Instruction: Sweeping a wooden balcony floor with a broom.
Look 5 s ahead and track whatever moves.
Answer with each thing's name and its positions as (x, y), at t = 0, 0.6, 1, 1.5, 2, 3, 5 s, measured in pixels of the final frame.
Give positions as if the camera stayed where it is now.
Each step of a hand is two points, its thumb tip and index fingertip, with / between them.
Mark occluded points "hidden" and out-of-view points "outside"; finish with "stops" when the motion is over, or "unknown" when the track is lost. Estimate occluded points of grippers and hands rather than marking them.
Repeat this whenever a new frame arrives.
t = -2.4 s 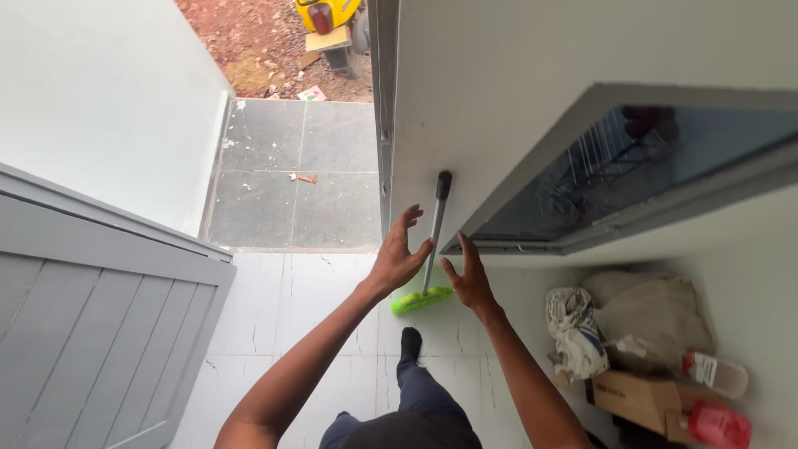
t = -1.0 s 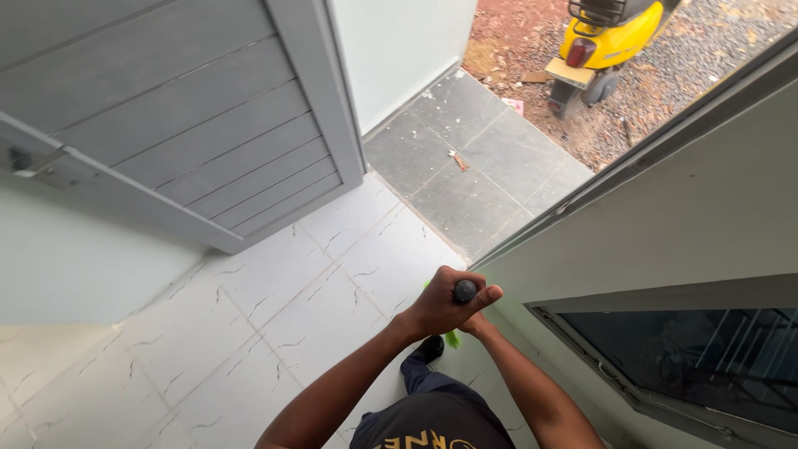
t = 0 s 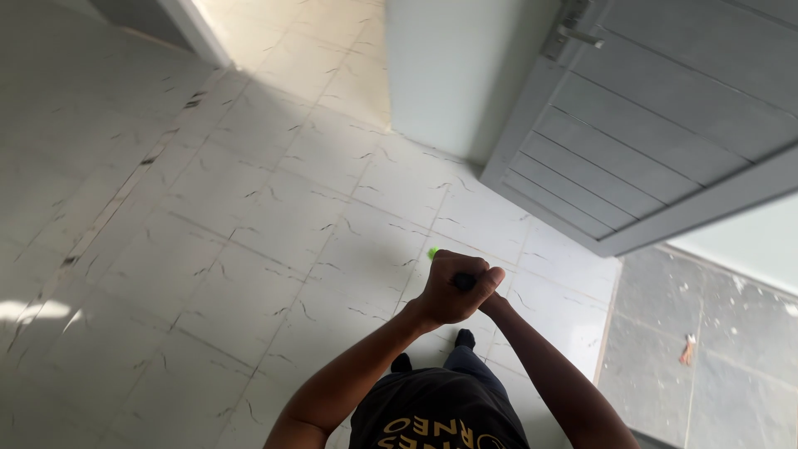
broom with green bristles and grey handle: (454, 274) (455, 239) (470, 237) (391, 164) (296, 131) (266, 9) outside
left hand: (500, 275)/(476, 296) (530, 210)/(505, 239) (507, 190)/(490, 216) (400, 169)/(389, 155) (321, 156)/(316, 158) (289, 56)/(285, 59) outside
right hand: (444, 272)/(452, 281) (497, 230)/(494, 239) (453, 219)/(460, 221) (373, 129)/(388, 150) (281, 73)/(313, 95) outside outside

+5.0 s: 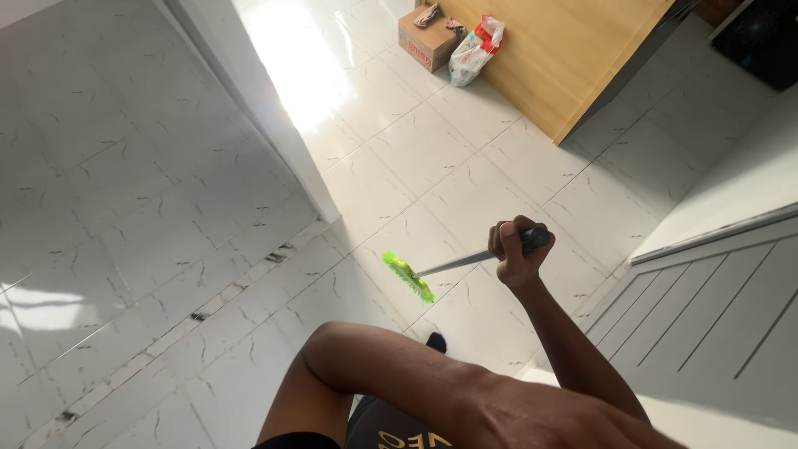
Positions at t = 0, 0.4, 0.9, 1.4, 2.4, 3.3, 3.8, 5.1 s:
broom with green bristles and grey handle: (459, 263) (507, 203) (510, 121) (472, 41) outside outside outside outside
left hand: outside (508, 152)/(506, 161) (499, 157)/(491, 153) (473, 65)/(466, 68) (439, 30)/(438, 34) outside outside outside
right hand: (504, 222)/(523, 251) (534, 170)/(547, 193) (538, 108)/(540, 126) outside/(502, 8) outside outside outside outside

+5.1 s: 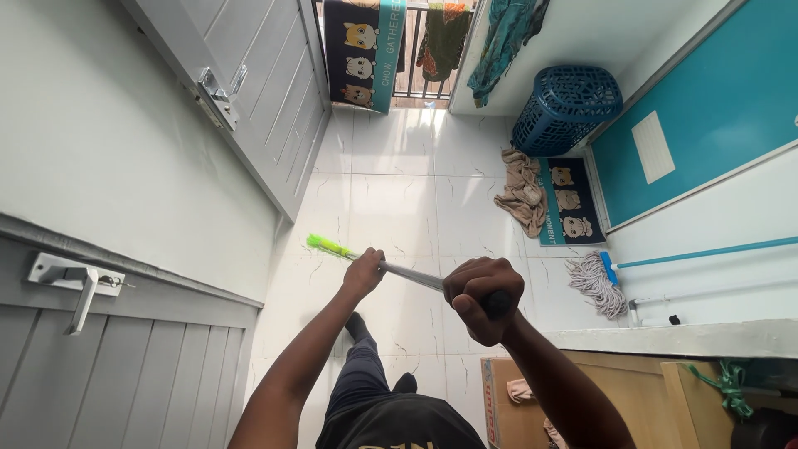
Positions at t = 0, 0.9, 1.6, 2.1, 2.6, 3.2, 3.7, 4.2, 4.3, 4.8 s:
broom with green bristles and grey handle: (397, 269) (383, 91) outside outside outside outside outside outside outside outside
left hand: (384, 267)/(380, 261) (382, 128)/(382, 126) (436, 31)/(428, 35) outside outside outside outside outside outside outside
right hand: (455, 296)/(481, 314) (405, 32)/(424, 62) outside (441, 24)/(442, 30) outside outside outside outside outside outside

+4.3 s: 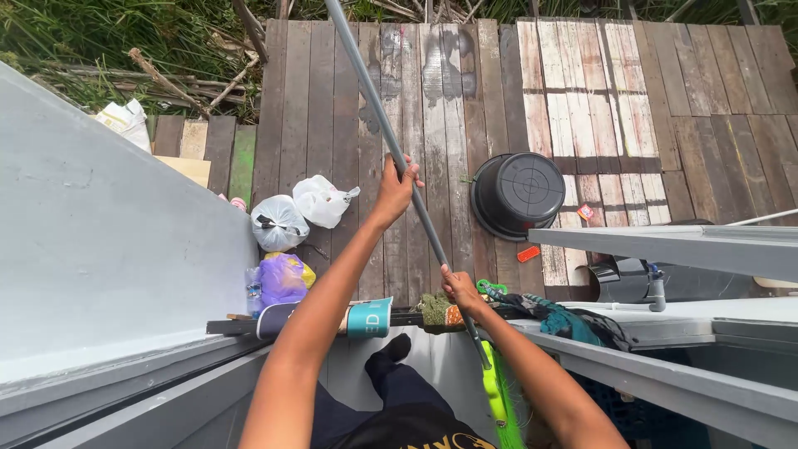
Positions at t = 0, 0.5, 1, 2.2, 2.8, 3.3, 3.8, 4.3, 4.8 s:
broom with green bristles and grey handle: (423, 215) (465, 201) (477, 219) (437, 104) (437, 27) (456, 2) outside outside outside
left hand: (415, 164)/(409, 161) (472, 148)/(470, 145) (491, 167)/(493, 165) (458, 66)/(458, 66) outside outside outside outside outside
right hand: (443, 266)/(453, 291) (478, 263)/(478, 292) (485, 291)/(474, 321) (436, 172)/(426, 207) (444, 94)/(437, 131) (468, 90)/(473, 113) (515, 80)/(520, 94) (571, 43)/(575, 55) outside

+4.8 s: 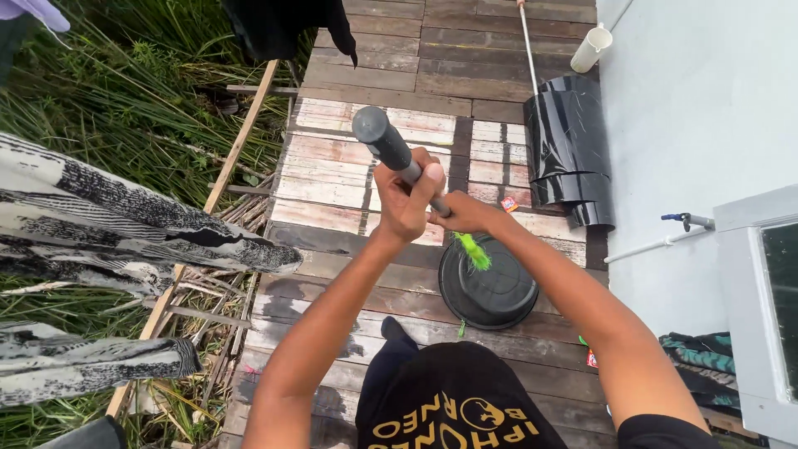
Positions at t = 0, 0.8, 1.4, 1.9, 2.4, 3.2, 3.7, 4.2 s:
broom with green bristles and grey handle: (439, 206) (428, 98) (467, 23) outside outside outside outside outside
left hand: (435, 170)/(426, 190) (409, 25)/(406, 40) outside outside outside outside outside outside
right hand: (428, 220)/(446, 220) (423, 127)/(431, 133) (461, 72)/(464, 68) (487, 25)/(493, 24) outside outside outside outside

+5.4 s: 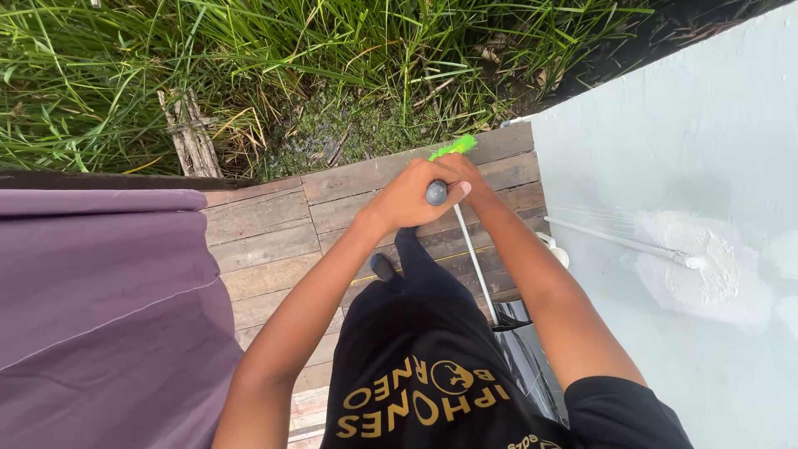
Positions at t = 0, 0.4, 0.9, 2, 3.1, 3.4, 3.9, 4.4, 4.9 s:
broom with green bristles and grey handle: (445, 171) (473, 209) (481, 234) (527, 197) (423, 268) (386, 281) (469, 257) (395, 273) (409, 280)
left hand: (467, 190)/(451, 198) (487, 210)/(470, 223) (518, 241)/(486, 249) (556, 215)/(543, 228) (440, 305)/(433, 308) (408, 323)/(387, 335) (456, 297)/(452, 303) (410, 316)/(391, 333) (401, 320)/(403, 331)
right hand: (432, 185)/(437, 174) (464, 211)/(463, 203) (475, 226)/(484, 214) (499, 193)/(507, 193) (409, 260)/(414, 253) (384, 272)/(380, 261) (463, 249)/(467, 242) (386, 262)/(392, 253) (399, 269)/(406, 259)

